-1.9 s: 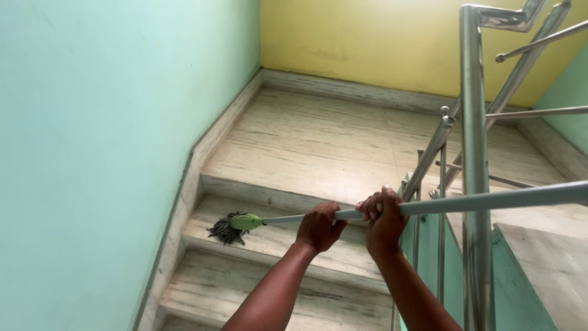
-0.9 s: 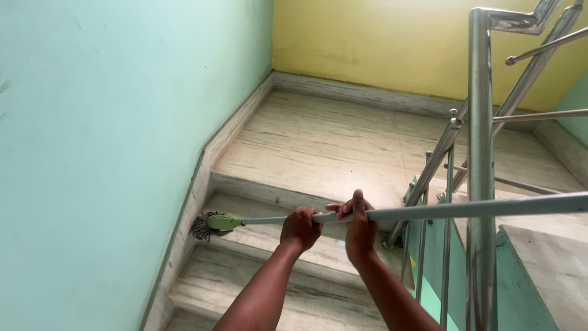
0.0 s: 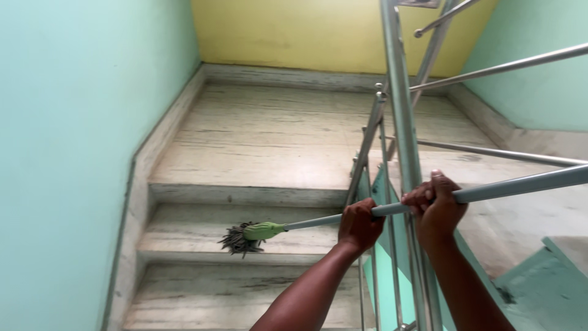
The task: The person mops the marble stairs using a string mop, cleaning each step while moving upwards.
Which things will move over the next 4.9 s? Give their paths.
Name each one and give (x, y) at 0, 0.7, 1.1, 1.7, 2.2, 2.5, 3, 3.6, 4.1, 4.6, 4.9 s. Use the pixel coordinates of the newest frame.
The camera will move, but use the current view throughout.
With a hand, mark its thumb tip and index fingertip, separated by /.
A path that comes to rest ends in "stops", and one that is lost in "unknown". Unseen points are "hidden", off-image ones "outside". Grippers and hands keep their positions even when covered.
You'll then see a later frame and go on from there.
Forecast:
string mop with green head and grey handle: (387, 210) (359, 217) (325, 217) (402, 221) (451, 225) (438, 214) (352, 213) (320, 217) (411, 231) (453, 242) (433, 235)
left hand: (385, 207)/(374, 216) (358, 218)/(352, 222) (320, 212)/(317, 219) (393, 213)/(388, 226) (447, 223)/(437, 233) (434, 213)/(425, 223) (348, 208)/(345, 215) (314, 210)/(310, 220) (406, 223)/(399, 230) (456, 243)/(447, 250) (440, 234)/(432, 241)
right hand: (438, 172)/(434, 194) (399, 193)/(391, 215) (361, 189)/(358, 210) (457, 181)/(456, 206) (516, 187)/(517, 215) (497, 177)/(491, 200) (389, 188)/(382, 209) (357, 186)/(351, 208) (467, 200)/(459, 226) (516, 209)/(503, 239) (483, 202)/(472, 227)

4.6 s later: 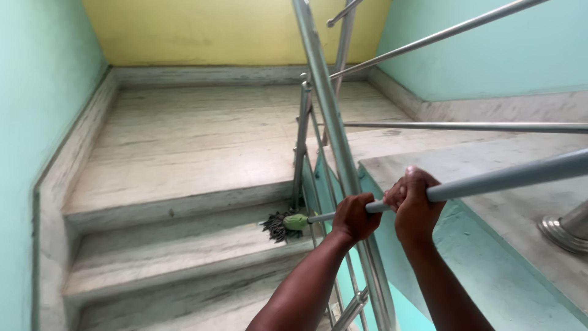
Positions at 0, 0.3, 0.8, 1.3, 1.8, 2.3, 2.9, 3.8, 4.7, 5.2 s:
string mop with green head and grey handle: (375, 207) (358, 205) (299, 206) (217, 225) (160, 249) (259, 209) (316, 199) (260, 208) (226, 226) (269, 206)
left hand: (380, 207)/(374, 214) (366, 202)/(361, 210) (298, 198)/(297, 208) (220, 213)/(217, 222) (166, 237)/(162, 247) (260, 205)/(253, 215) (314, 199)/(307, 208) (258, 211)/(248, 211) (217, 229)/(212, 230) (261, 210)/(257, 223)
right hand: (414, 168)/(408, 195) (389, 167)/(385, 190) (325, 171)/(326, 195) (234, 189)/(241, 213) (168, 222)/(178, 244) (285, 162)/(292, 186) (352, 154)/(357, 176) (287, 173)/(294, 173) (262, 191)/(255, 206) (312, 160)/(305, 176)

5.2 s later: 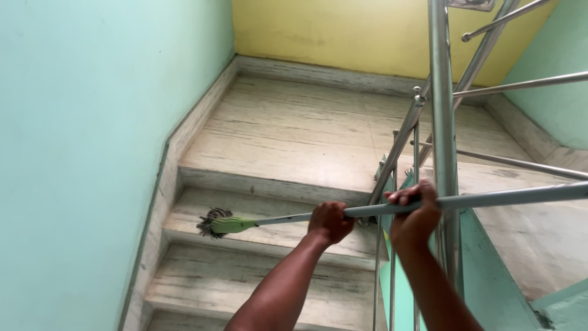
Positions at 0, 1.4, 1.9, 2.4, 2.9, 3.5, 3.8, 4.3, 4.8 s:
string mop with green head and grey handle: (364, 211) (395, 214) (357, 209) (339, 211) (415, 226) (439, 225) (391, 221) (394, 191) (396, 167)
left hand: (351, 213)/(344, 224) (379, 212)/(371, 220) (344, 208)/(340, 213) (327, 210)/(320, 216) (396, 221)/(387, 231) (423, 226)/(410, 234) (375, 219)/(369, 225) (379, 187)/(371, 194) (385, 165)/(378, 174)
right hand: (426, 181)/(415, 194) (452, 186)/(446, 202) (401, 187)/(393, 202) (383, 184)/(376, 200) (490, 191)/(483, 207) (523, 193)/(513, 209) (452, 197)/(441, 213) (478, 161)/(468, 180) (475, 135)/(461, 157)

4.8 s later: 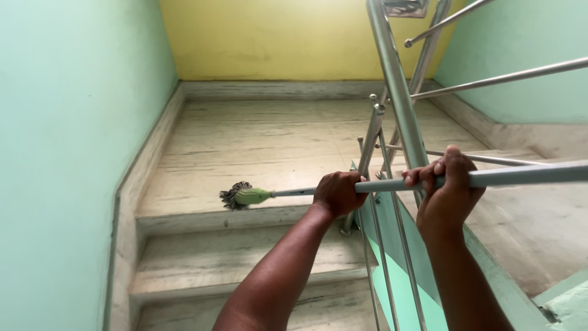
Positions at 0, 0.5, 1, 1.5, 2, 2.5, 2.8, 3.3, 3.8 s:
string mop with green head and grey handle: (379, 186) (379, 157) (359, 131) (307, 136) (311, 114) (328, 78) (309, 95) (288, 100) (290, 104)
left hand: (364, 181)/(358, 191) (363, 157)/(358, 168) (346, 136)/(339, 143) (294, 146)/(289, 144) (299, 123)/(294, 126) (317, 96)/(311, 98) (297, 110)/(292, 114) (276, 115)/(272, 120) (276, 118)/(273, 127)
right hand: (455, 149)/(446, 173) (447, 117)/(439, 132) (409, 85)/(401, 102) (339, 104)/(334, 116) (338, 76)/(338, 91) (358, 26)/(363, 45) (339, 52)/(343, 67) (311, 56)/(314, 69) (314, 59)/(317, 73)

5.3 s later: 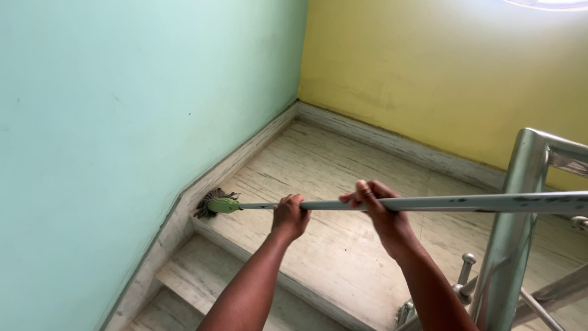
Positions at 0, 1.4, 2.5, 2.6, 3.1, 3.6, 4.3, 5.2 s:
string mop with green head and grey handle: (323, 205) (378, 213) (353, 218) (374, 229) (417, 258) (332, 251) outside (425, 316)
left hand: (310, 206)/(303, 208) (352, 215)/(341, 227) (332, 223)/(324, 224) (348, 230)/(340, 233) (384, 254)/(374, 261) (312, 242)/(306, 247) (450, 327)/outside (391, 297)/(378, 307)
right hand: (360, 185)/(358, 201) (463, 172)/(447, 192) (426, 188)/(418, 209) (464, 194)/(455, 223) (559, 236)/(534, 262) (411, 237)/(394, 258) outside outside

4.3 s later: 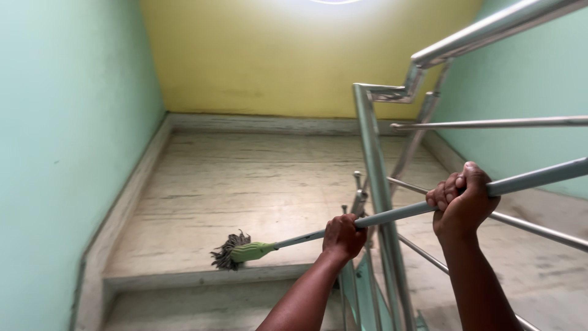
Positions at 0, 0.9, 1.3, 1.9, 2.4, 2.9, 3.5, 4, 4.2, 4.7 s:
string mop with green head and grey handle: (391, 215) (350, 220) (376, 221) (321, 226) (378, 230) (418, 230) (345, 225) (382, 230) (403, 231) (395, 237)
left hand: (365, 221)/(358, 234) (327, 225)/(321, 237) (350, 227)/(343, 238) (299, 228)/(294, 239) (351, 234)/(347, 245) (390, 234)/(385, 245) (319, 228)/(315, 238) (355, 231)/(349, 240) (380, 232)/(374, 241) (378, 236)/(376, 244)
right hand: (471, 164)/(465, 185) (420, 177)/(413, 195) (452, 174)/(446, 195) (384, 188)/(376, 206) (461, 187)/(453, 209) (516, 182)/(506, 206) (417, 181)/(409, 203) (466, 187)/(457, 209) (493, 186)/(483, 210) (467, 210)/(452, 230)

